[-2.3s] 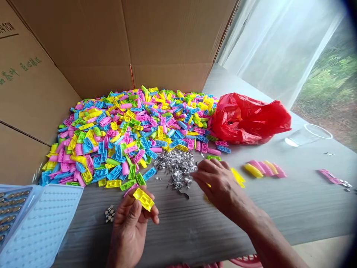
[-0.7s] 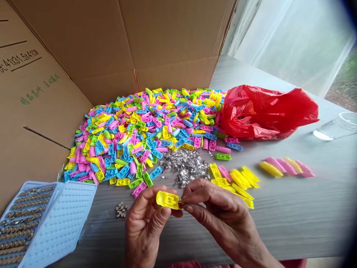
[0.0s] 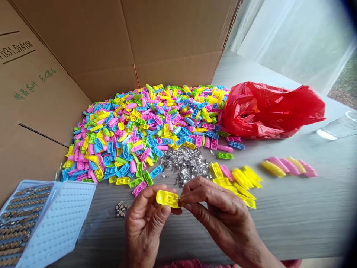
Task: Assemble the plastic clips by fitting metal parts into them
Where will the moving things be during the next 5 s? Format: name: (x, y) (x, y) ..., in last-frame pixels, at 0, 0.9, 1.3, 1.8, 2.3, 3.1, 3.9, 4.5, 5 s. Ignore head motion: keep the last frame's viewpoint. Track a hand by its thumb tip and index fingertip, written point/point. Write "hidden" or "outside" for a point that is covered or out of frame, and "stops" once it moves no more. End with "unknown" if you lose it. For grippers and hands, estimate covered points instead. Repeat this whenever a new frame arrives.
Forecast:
yellow plastic clip shell: (168, 199) (167, 198) (169, 200) (157, 218) (167, 209) hidden hidden hidden (163, 207)
small LED with wire legs: (179, 200) (176, 200) (179, 205) (161, 220) hidden hidden hidden hidden hidden
left hand: (168, 203)/(166, 189) (166, 201)/(162, 186) (169, 202)/(166, 188) (154, 229)/(149, 216) (109, 252)/(110, 250) (106, 249)/(105, 250) (108, 248)/(107, 247) (106, 248)/(108, 246) (96, 247)/(104, 239)
right hand: (184, 206)/(179, 211) (186, 208)/(171, 209) (184, 213)/(178, 208) (163, 231)/(157, 216) (170, 214)/(170, 208) (131, 213)/(130, 215) (128, 208)/(128, 214) (128, 220)/(127, 226) (123, 228)/(120, 234)

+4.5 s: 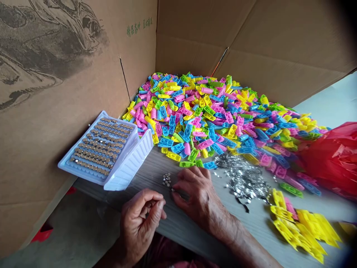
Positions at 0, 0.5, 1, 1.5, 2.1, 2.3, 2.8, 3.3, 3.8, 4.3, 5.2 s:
stack of silver button cells: hidden (181, 196) hidden hidden outside outside (273, 257) (272, 254) (272, 252) (276, 258) (285, 267)
left hand: (159, 201)/(163, 201) (167, 196)/(167, 194) (273, 254)/(255, 255) outside outside/(255, 261) (266, 266)/(253, 259) (276, 253)/(267, 264) (258, 240)/(244, 236) (268, 248)/(257, 251) (286, 261)/outside (283, 265)/(259, 262)
right hand: (174, 189)/(173, 193) (184, 195)/(182, 197) (259, 243)/(268, 261) outside outside outside (284, 264)/(264, 259) (275, 249)/(266, 260) (285, 260)/(269, 250) (293, 258)/outside outside/(274, 263)

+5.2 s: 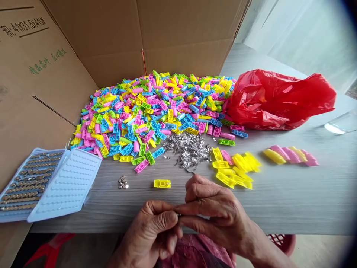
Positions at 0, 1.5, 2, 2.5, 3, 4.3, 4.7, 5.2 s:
stack of silver button cells: (179, 215) (183, 229) (185, 225) (180, 220) (175, 208) (178, 198) (174, 213) (171, 215)
left hand: (177, 214)/(176, 220) (183, 234)/(176, 219) (184, 224)/(181, 221) (175, 222)/(175, 216) (172, 212)/(169, 202) (162, 193)/(165, 176) (173, 208)/(177, 210) (167, 214)/(171, 211)
right hand: (179, 223)/(169, 216) (184, 245)/(171, 237) (185, 235)/(173, 228) (180, 231)/(171, 224) (177, 210)/(171, 207) (177, 202)/(172, 198) (174, 222)/(166, 213) (171, 228)/(163, 212)

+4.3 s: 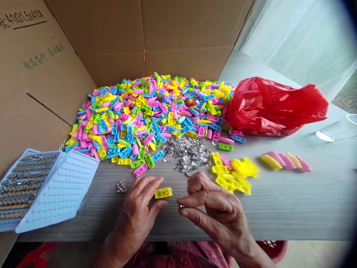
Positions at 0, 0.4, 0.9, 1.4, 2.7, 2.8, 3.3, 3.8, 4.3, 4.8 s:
yellow plastic clip shell: (163, 193) (163, 193) (163, 193) (163, 193) (165, 196) (163, 199) (168, 208) (168, 209) (172, 202) (177, 204)
stack of silver button cells: (182, 206) (180, 223) (177, 226) (172, 219) (170, 195) (169, 198) hidden hidden hidden hidden
left hand: (162, 198)/(166, 181) (178, 218)/(181, 219) (172, 224)/(174, 220) (171, 217)/(170, 213) (160, 199)/(167, 195) (160, 201)/(168, 198) (165, 209)/(174, 206) (172, 218)/(174, 211) (175, 207)/(170, 209) (177, 211)/(176, 215)
right hand: (181, 210)/(176, 207) (180, 233)/(173, 225) (177, 240)/(169, 223) (173, 228)/(159, 220) (172, 197)/(162, 193) (170, 199)/(161, 197) (175, 208)/(163, 208) (174, 210)/(163, 209) (176, 207)/(162, 206) (179, 217)/(168, 206)

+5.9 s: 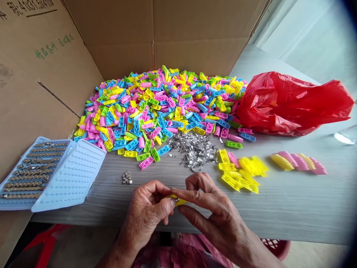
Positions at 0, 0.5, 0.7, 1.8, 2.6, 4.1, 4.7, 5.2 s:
yellow plastic clip shell: (177, 200) (174, 200) (174, 201) (178, 203) (177, 198) (184, 201) (184, 198) (184, 197)
left hand: (176, 199)/(173, 200) (176, 202)/(171, 199) (177, 200)/(169, 201) (182, 204)/(176, 205) (181, 200)/(176, 197) (192, 202)/(188, 200) (187, 199)/(193, 197) (185, 199)/(196, 193)
right hand: (183, 205)/(168, 189) (179, 205)/(168, 196) (179, 206)/(167, 195) (189, 202)/(181, 197) (185, 197)/(179, 188) (196, 209)/(192, 198) (193, 201)/(195, 209) (197, 199)/(198, 196)

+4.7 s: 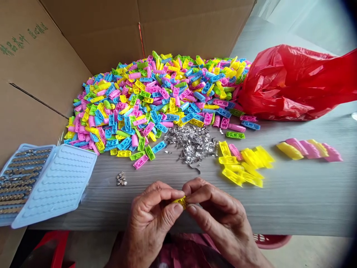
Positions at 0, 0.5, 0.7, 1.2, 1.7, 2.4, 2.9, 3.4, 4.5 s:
yellow plastic clip shell: (178, 203) (177, 202) (175, 205) (174, 204) (177, 202) (183, 202) (181, 203) (176, 200) (133, 162)
small LED with wire legs: hidden hidden hidden hidden hidden (196, 198) (195, 203) (189, 201) (142, 167)
stack of silver button cells: hidden hidden hidden hidden hidden (184, 202) (182, 202) (177, 199) (132, 162)
left hand: (181, 203)/(187, 201) (180, 202)/(190, 197) (180, 199)/(189, 200) (181, 200)/(186, 204) (182, 198)/(180, 192) (183, 215)/(175, 192) (178, 208)/(179, 196) (175, 205)/(175, 193) (131, 164)/(131, 151)
right hand: (188, 206)/(190, 215) (191, 205)/(192, 201) (187, 203)/(190, 205) (189, 203)/(188, 185) (185, 211)/(183, 192) (196, 209)/(195, 195) (195, 206)/(194, 201) (190, 201)/(187, 192) (172, 150)/(177, 160)

